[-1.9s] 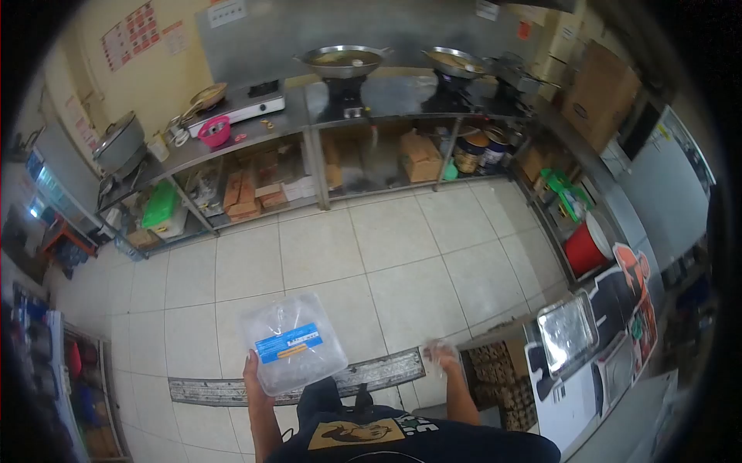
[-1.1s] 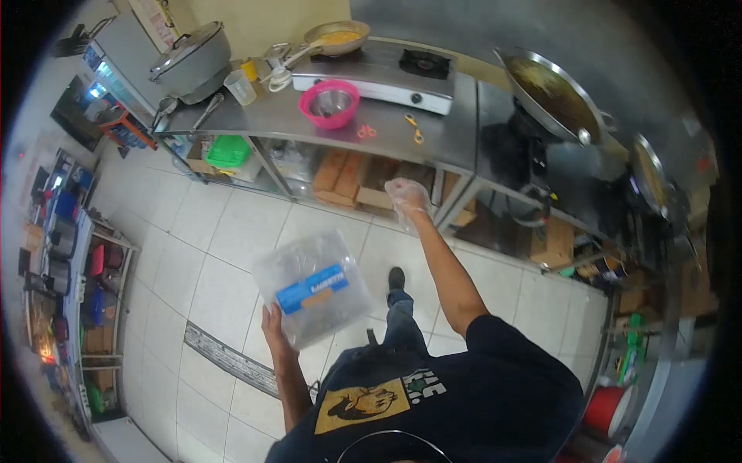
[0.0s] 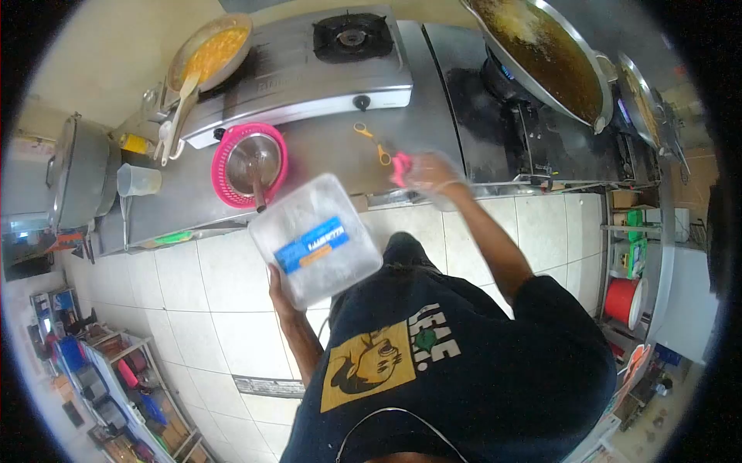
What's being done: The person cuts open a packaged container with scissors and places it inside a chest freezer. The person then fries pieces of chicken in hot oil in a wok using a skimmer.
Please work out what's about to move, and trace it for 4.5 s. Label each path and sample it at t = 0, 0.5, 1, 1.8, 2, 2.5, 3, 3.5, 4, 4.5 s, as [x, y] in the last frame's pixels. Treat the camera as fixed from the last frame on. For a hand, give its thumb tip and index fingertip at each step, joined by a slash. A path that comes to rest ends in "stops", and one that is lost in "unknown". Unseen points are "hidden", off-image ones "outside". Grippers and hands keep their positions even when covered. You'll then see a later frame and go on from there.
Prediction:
clear plastic container: [315, 242] [360, 177] [495, 211] [580, 350] [591, 380] [574, 431] [533, 462] outside outside outside
clear container lid with blue label: [314, 242] [356, 175] [493, 209] [580, 349] [591, 379] [574, 432] outside outside outside outside
pink-handled scissors: [400, 170] [454, 238] [553, 273] [565, 411] [560, 426] [575, 434] [541, 460] outside outside outside
left hand: [269, 265]/[286, 251] [309, 178]/[328, 163] [475, 183]/[482, 184] [599, 320]/[590, 331] [611, 363]/[601, 368] [582, 421]/[582, 417] [543, 452]/[541, 451] outside outside outside
right hand: [394, 180]/[405, 178] [478, 263]/[449, 267] [575, 303]/[541, 299] [570, 412]/[563, 414] [566, 436]/[557, 443] [577, 441]/[569, 447] [547, 462]/outside outside outside outside

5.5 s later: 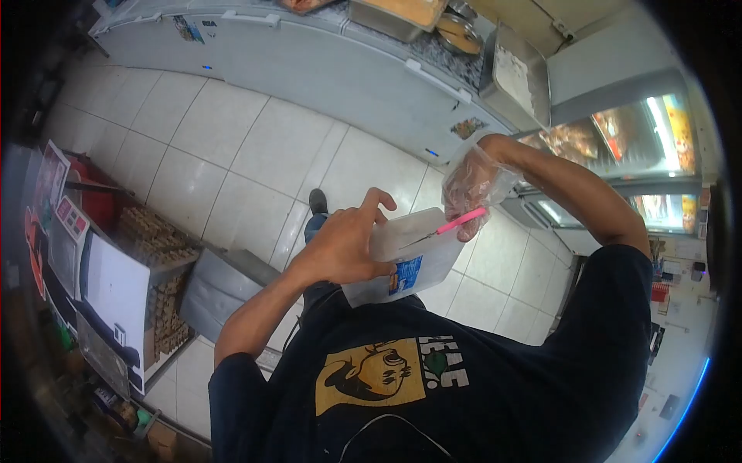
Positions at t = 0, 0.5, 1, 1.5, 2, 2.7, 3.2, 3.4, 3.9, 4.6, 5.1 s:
clear plastic container: [406, 249] [377, 52] outside outside outside outside outside outside hidden hidden outside
clear container lid with blue label: [408, 272] [380, 46] outside outside outside outside outside outside hidden outside outside
pink-handled scissors: [445, 228] [408, 60] outside outside outside outside outside outside outside hidden hidden
left hand: [389, 265]/[389, 206] [369, 60]/[369, 30] outside outside outside outside outside unknown
right hand: [466, 237]/[482, 225] [429, 51]/[429, 57] outside outside outside outside outside outside outside unknown

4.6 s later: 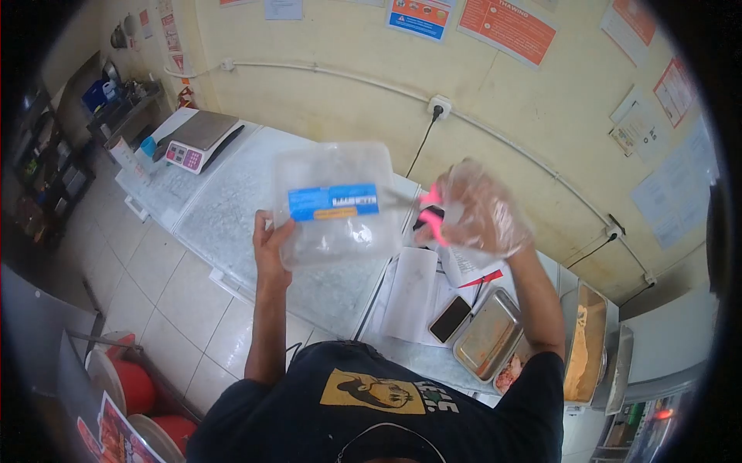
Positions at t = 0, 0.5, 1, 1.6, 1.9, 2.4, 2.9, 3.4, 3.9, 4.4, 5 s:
clear plastic container: [336, 206] [352, 265] [350, 277] [310, 284] [297, 287] [316, 299] [313, 295] [307, 276] [306, 275] [304, 268] [299, 265]
clear container lid with blue label: [334, 201] [347, 261] [344, 275] [307, 280] [294, 281] [310, 291] [298, 278] [261, 257] [321, 237] [350, 215] [350, 215]
pink-handled scissors: [424, 208] [403, 186] [393, 209] [362, 248] [347, 269] [344, 264] [340, 258] [335, 251] stops
left hand: [290, 220]/[281, 219] [298, 269]/[286, 255] [297, 283]/[285, 267] [277, 294]/[270, 289] [268, 293]/[264, 290] [283, 284]/[277, 279] [271, 236]/[290, 252] [269, 246]/[270, 241] [286, 262]/[289, 249] [291, 231]/[290, 228] [280, 208]/[276, 207]
right hand: [426, 231]/[441, 193] [434, 184]/[426, 162] [420, 214]/[422, 193] [367, 255]/[374, 247] [346, 258]/[351, 254] [333, 275]/[342, 261] [320, 266]/[327, 255] [298, 275]/[298, 267] [368, 231]/[374, 228] [368, 241]/[370, 241] [293, 281]/[297, 275]

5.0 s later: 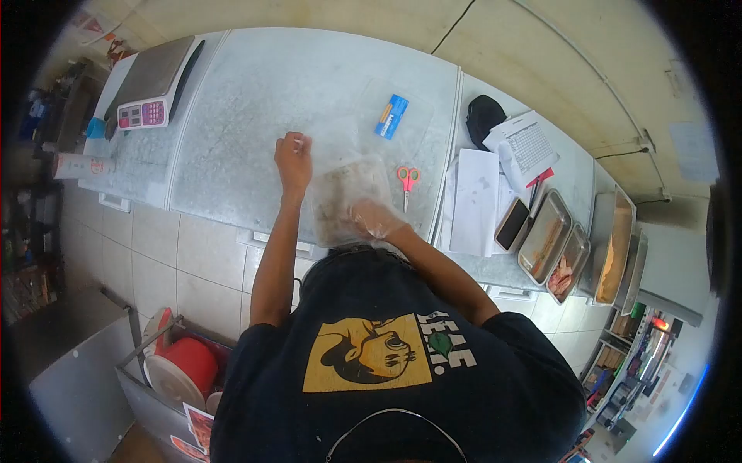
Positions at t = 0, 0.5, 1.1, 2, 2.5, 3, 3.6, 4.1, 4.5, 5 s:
white paper liner: [354, 194] [358, 191] [358, 238] [362, 237] [364, 207] [355, 201] stops
left hand: [309, 139]/[304, 139] [336, 170]/[337, 160] [348, 211]/[346, 204] [335, 223]/[323, 194] [330, 217]/[319, 193] [365, 234]/[352, 194] [344, 177]/[321, 153] [342, 201]/[337, 192] [357, 123]/[346, 112] [351, 118]/[346, 114]
right hand: [350, 223]/[350, 212] [360, 174]/[366, 169] [367, 225]/[368, 216] [361, 184]/[367, 180] [374, 171]/[373, 156] [433, 141]/[404, 139] [390, 163]/[393, 166] [395, 177]/[380, 174] [428, 127]/[433, 128] [420, 131]/[420, 134]

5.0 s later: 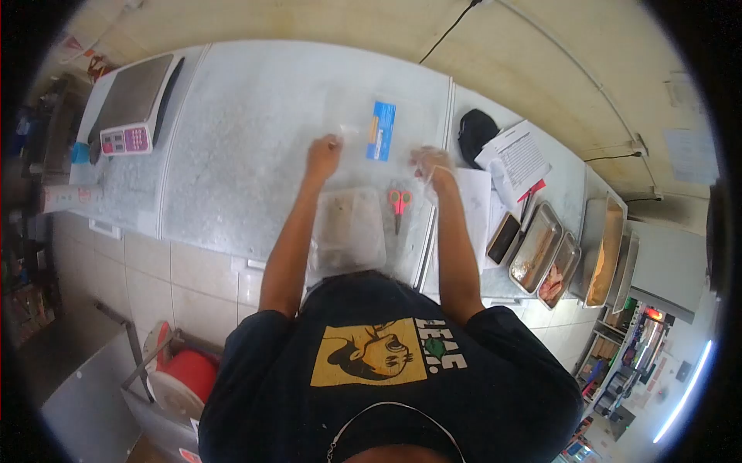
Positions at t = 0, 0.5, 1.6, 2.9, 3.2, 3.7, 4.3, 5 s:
clear plastic container: [349, 229] [340, 235] [342, 228] [198, 303] [160, 285] [191, 199] [232, 286] [231, 262]
clear container lid with blue label: [380, 131] [340, 233] [340, 229] [188, 313] [147, 293] [178, 200] [223, 284] [221, 259]
digital scale with pink keypad: [137, 104] [137, 104] [137, 104] [137, 104] [137, 104] [137, 104] [158, 125] [204, 123]
brown oven mitt: [94, 145] [94, 145] [94, 145] [94, 145] [94, 145] [94, 145] [124, 130] [165, 127]
green cloth: hidden hidden hidden hidden hidden [82, 140] [125, 151] [175, 165]
left hand: [341, 144]/[335, 140] [306, 258]/[290, 232] [316, 234]/[286, 220] [174, 352]/[182, 343] [127, 328]/[135, 319] [95, 152]/[98, 149] [131, 123]/[126, 122] [184, 119]/[179, 112]
right hand: [412, 156]/[412, 158] [382, 242]/[389, 241] [374, 208]/[385, 202] [203, 306]/[206, 302] [164, 287]/[166, 282] [184, 222]/[188, 212] [209, 316]/[216, 305] [210, 287]/[222, 278]

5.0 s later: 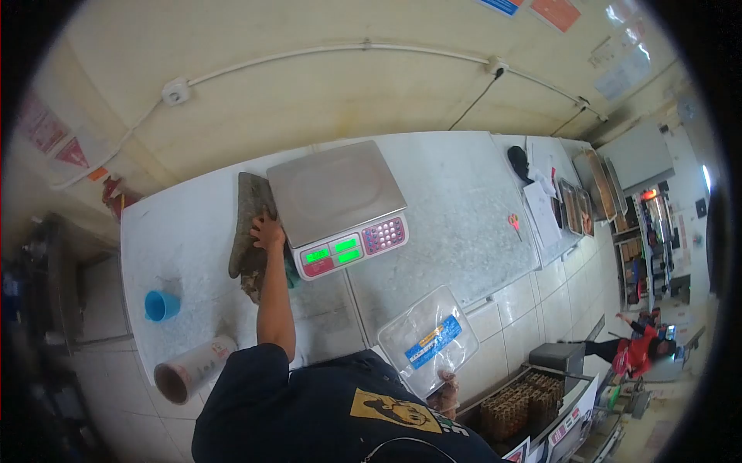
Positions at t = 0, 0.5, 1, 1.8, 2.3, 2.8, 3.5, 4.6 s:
clear plastic container: [428, 343] [464, 333] [455, 260] [386, 245] [448, 244] [428, 244] [434, 267] [443, 273]
clear container lid with blue label: [431, 341] [467, 332] [458, 257] [398, 240] [455, 239] [436, 240] [441, 268] [450, 268]
digital scale with pink keypad: [340, 206] [441, 189] [458, 176] stops
brown oven mitt: [250, 231] [359, 203] [375, 191] stops
green cloth: [291, 273] [397, 243] [410, 205] stops
roll of plastic wrap: [195, 369] [195, 369] [195, 369] [249, 241] [364, 123] [352, 135] stops
blue plastic cup: [161, 306] [161, 306] [161, 306] [161, 306] [161, 306] [161, 306] [353, 253] [381, 250]
white chest freezer lid: [220, 284] [220, 284] [220, 284] [220, 284] [220, 284] [220, 284] [220, 284] [201, 272]
left hand: [285, 213]/[268, 207] [395, 191]/[373, 182] [383, 217]/[368, 210] [278, 252]/[251, 246] [366, 149]/[336, 128] [195, 227]/[156, 242] [356, 264]/[352, 238] [266, 351]/[260, 343]
right hand: [448, 370]/[440, 359] [476, 362]/[465, 356] [474, 288]/[461, 279] [419, 272]/[406, 255] [462, 277]/[452, 262] [449, 280]/[444, 265] [452, 295]/[447, 279] [455, 314]/[449, 301]

